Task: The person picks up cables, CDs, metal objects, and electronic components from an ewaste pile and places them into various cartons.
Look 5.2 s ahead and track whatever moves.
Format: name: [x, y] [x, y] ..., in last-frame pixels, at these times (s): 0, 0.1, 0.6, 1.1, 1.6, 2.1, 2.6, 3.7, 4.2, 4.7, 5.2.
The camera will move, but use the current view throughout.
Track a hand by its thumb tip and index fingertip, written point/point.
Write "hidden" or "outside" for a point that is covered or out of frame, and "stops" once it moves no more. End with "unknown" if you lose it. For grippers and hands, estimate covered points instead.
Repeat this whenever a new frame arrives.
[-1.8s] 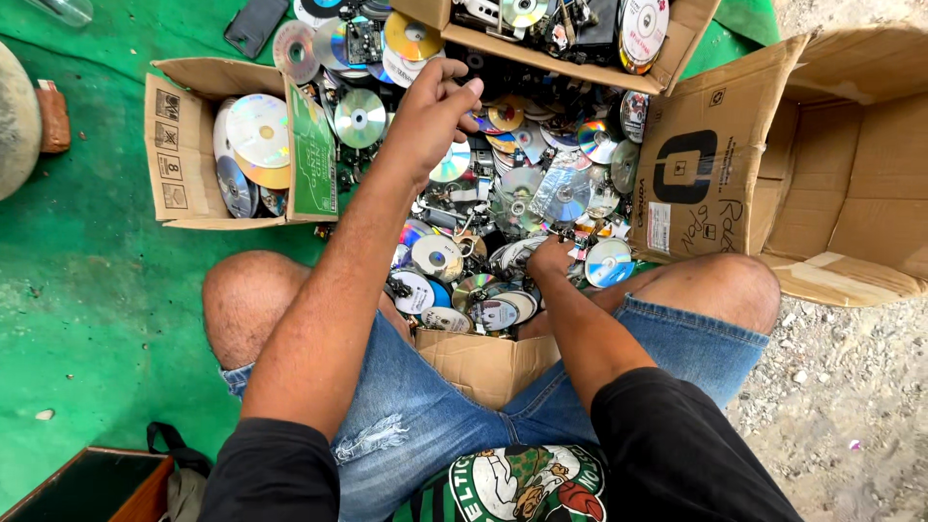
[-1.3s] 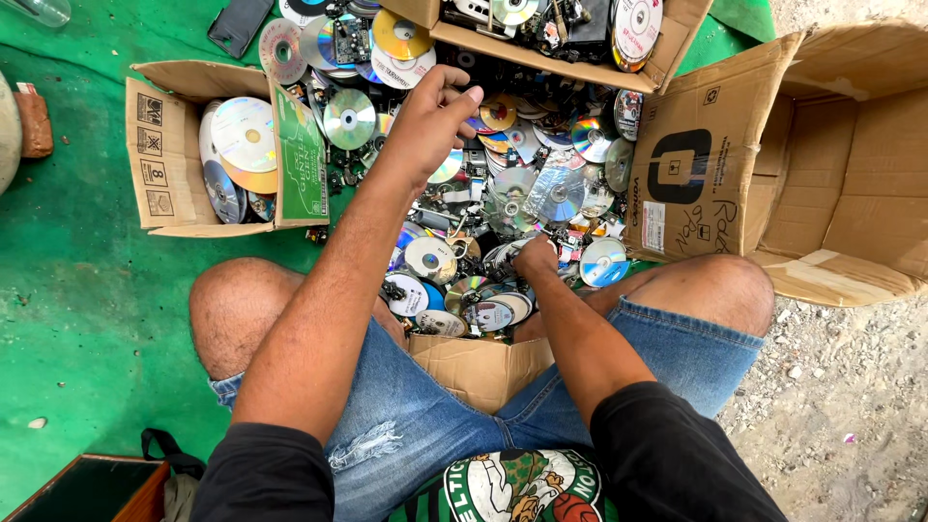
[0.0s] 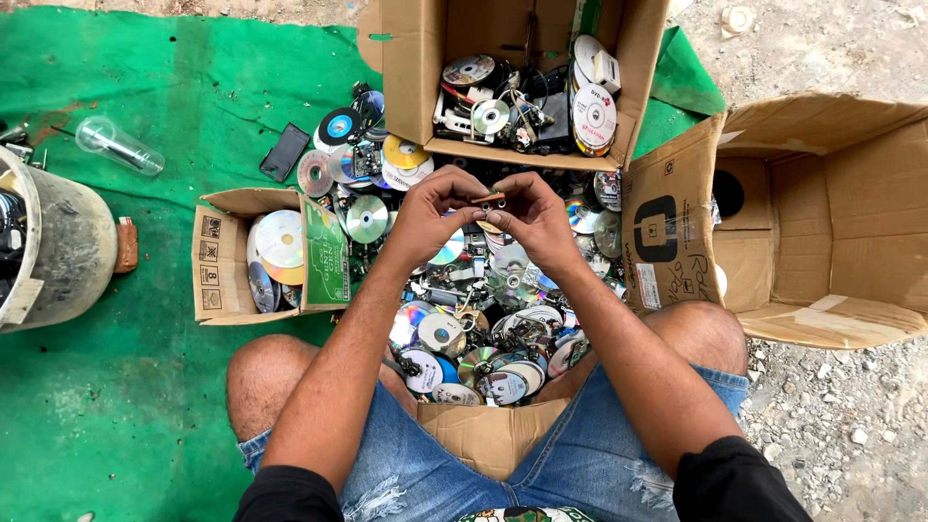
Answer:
small green and copper circuit board: [487, 200] [487, 195] [487, 191] [508, 192] hidden hidden hidden hidden hidden hidden hidden
small silver metal module: hidden hidden hidden hidden hidden hidden hidden [497, 219] [490, 199] [488, 192] [480, 189]
left hand: [486, 208]/[486, 191] [484, 207]/[485, 188] [481, 202]/[478, 175] [459, 201]/[457, 186] [419, 174]/[421, 164] [432, 179]/[436, 172] [439, 194]/[441, 188] [473, 215]/[489, 213] [474, 203]/[481, 187] [468, 198]/[474, 184] [466, 193]/[472, 175]
right hand: [487, 212]/[497, 185] [494, 202]/[494, 181] [485, 209]/[491, 172] [526, 182]/[512, 199] [497, 116]/[502, 124] [483, 308]/[477, 294] [484, 308]/[477, 293] [519, 211]/[505, 206] [512, 184]/[500, 180] [508, 181]/[495, 174] [496, 191]/[496, 169]

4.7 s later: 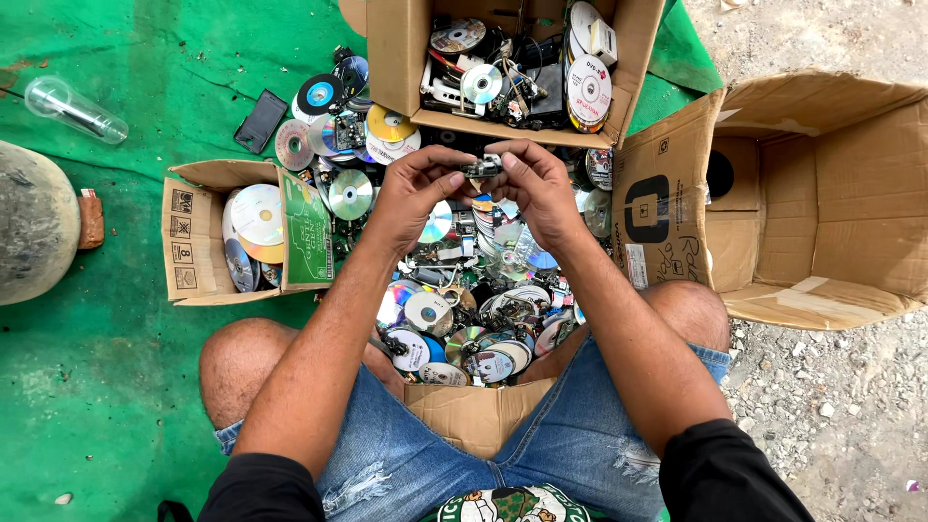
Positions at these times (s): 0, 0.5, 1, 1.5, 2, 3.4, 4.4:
small silver metal module: [484, 168] [476, 165] [477, 165] [483, 138] hidden hidden hidden
left hand: [463, 174]/[470, 160] [461, 170]/[468, 150] [458, 171]/[465, 174] [410, 139]/[410, 141] [383, 119]/[388, 122] [475, 182]/[474, 161] [471, 173]/[479, 191]
right hand: [506, 157]/[491, 150] [493, 168]/[494, 144] [500, 153]/[496, 175] [496, 143]/[490, 152] [452, 175]/[453, 182] [501, 188]/[522, 147] [504, 169]/[515, 176]

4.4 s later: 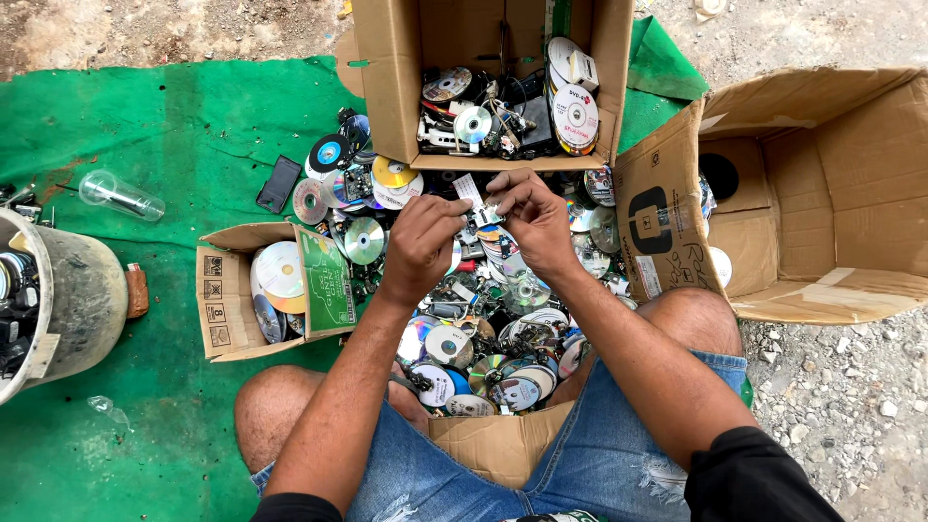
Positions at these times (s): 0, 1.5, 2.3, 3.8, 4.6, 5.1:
black component with white ribbon cable: [486, 213] [473, 134] hidden hidden hidden hidden
translucent plastic CD case: hidden hidden hidden [555, 98] [524, 82] [524, 82]
left hand: [456, 214]/[465, 229] [390, 188]/[378, 176] [404, 192]/[393, 178] [440, 217]/[428, 203] [430, 205]/[419, 195] [425, 201]/[414, 189]
right hand: [489, 205]/[499, 210] [457, 135]/[472, 127] [463, 239]/[464, 233] [564, 117]/[574, 119] [440, 314]/[440, 297] [454, 280]/[454, 275]

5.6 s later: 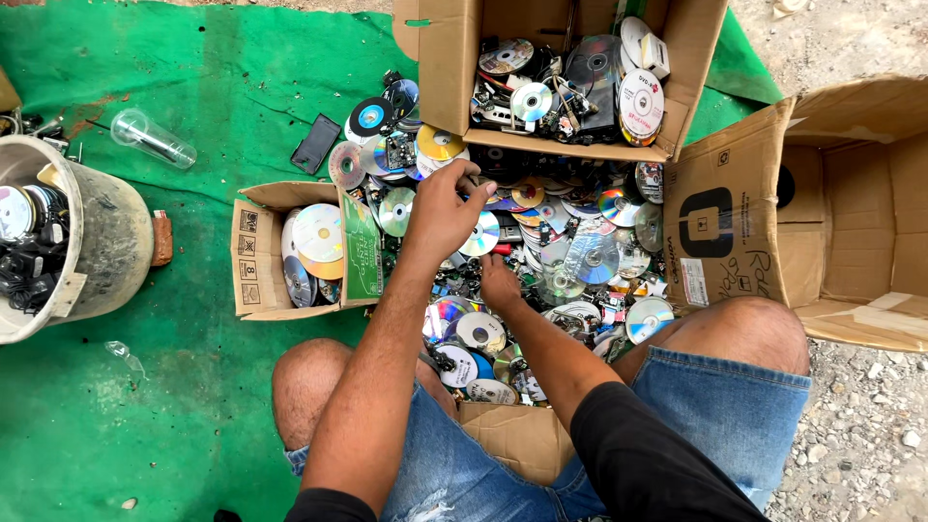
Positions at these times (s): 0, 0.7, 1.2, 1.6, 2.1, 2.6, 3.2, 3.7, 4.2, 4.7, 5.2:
bent metal rod: hidden [495, 204] [578, 190] [545, 175] [558, 135] [532, 104] stops
pale green circuit board: hidden hidden hidden hidden hidden hidden hidden [512, 202] [540, 197] [539, 190] [547, 194]
clear plastic wrapper: hidden hidden hidden hidden hidden hidden hidden [494, 208] [528, 208] [525, 193] [535, 193]
left hand: [490, 184]/[480, 172] [489, 191]/[479, 172] [546, 228]/[558, 230] [502, 185]/[509, 182] [480, 191]/[470, 172] [474, 176]/[461, 166] [475, 183]/[466, 170] [493, 208]/[481, 180] [522, 211]/[520, 199] [512, 199]/[532, 198] [524, 204]/[546, 198]
right hand: [488, 279]/[482, 267] [496, 226]/[494, 219] [563, 201]/[581, 191] [576, 175]/[577, 160] [578, 153]/[579, 148] [533, 185]/[524, 181] [504, 280]/[498, 270] [502, 216]/[505, 183] [563, 190]/[552, 167] [573, 186]/[544, 175] [550, 202]/[550, 171]

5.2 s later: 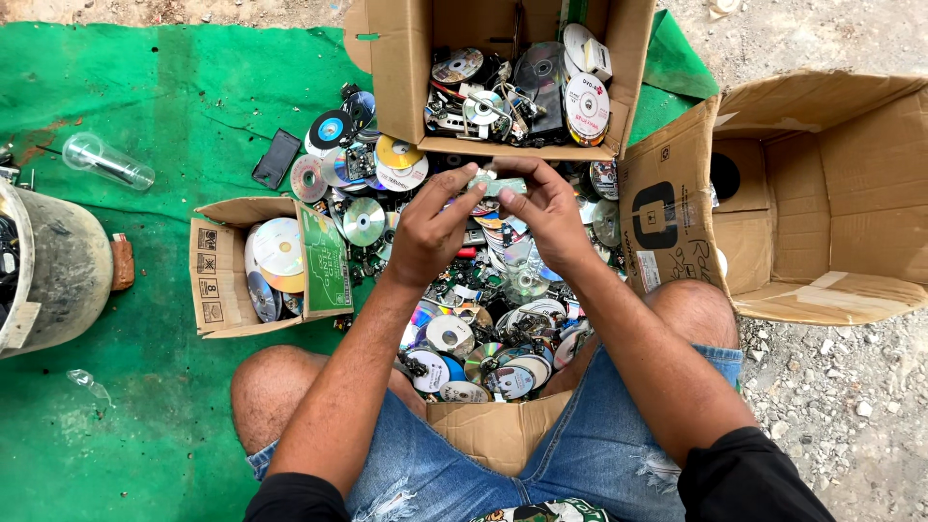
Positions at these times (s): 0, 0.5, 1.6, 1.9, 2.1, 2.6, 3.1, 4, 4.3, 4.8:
pale green circuit board: [500, 186] [494, 181] [479, 111] [479, 111] [479, 111] [479, 111] [479, 111] hidden hidden hidden
clear plastic wrapper: [483, 183] [474, 185] [153, 154] [153, 154] [153, 154] [153, 154] hidden hidden hidden hidden
small black and copper component: hidden hidden hidden [449, 261] [458, 217] [474, 183] [463, 175] [475, 166] [474, 144] hidden
left hand: [472, 193]/[492, 186] [469, 193]/[448, 176] [421, 150]/[422, 146] [433, 164]/[428, 155] [431, 193]/[435, 169] [465, 199]/[470, 168] [457, 181]/[458, 152] [436, 170]/[430, 156] [403, 152]/[404, 150] [367, 130]/[370, 131]
right hand: [499, 191]/[498, 162] [485, 181]/[491, 157] [444, 287]/[449, 271] [444, 263]/[452, 255] [452, 224]/[456, 213] [496, 181]/[492, 174] [476, 189]/[479, 165] [488, 169]/[495, 165] [482, 140]/[487, 149] [455, 174]/[455, 173]

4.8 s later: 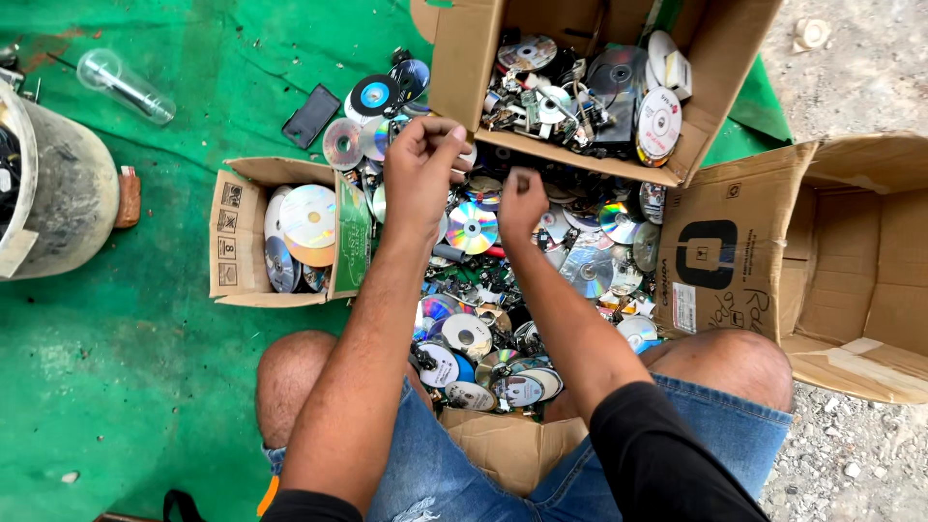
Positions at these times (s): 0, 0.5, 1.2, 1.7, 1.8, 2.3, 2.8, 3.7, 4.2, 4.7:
small dark circuit piece: hidden hidden hidden hidden hidden [519, 209] [572, 206] [566, 192] [554, 137] hidden
left hand: [460, 130]/[461, 131] [481, 141]/[482, 144] [499, 148]/[498, 150] [510, 159]/[511, 161] [510, 159]/[511, 161] [522, 178]/[515, 164] [561, 205]/[564, 185] [545, 199]/[541, 174] [498, 167]/[490, 169] [494, 156]/[488, 160]
right hand: [511, 176]/[511, 175] [495, 287]/[491, 257] [500, 270]/[490, 262] [473, 289]/[487, 276] [479, 289]/[488, 276] [524, 214]/[523, 205] [586, 224]/[587, 199] [581, 200]/[584, 187] [553, 135]/[557, 131] [465, 271]/[475, 254]

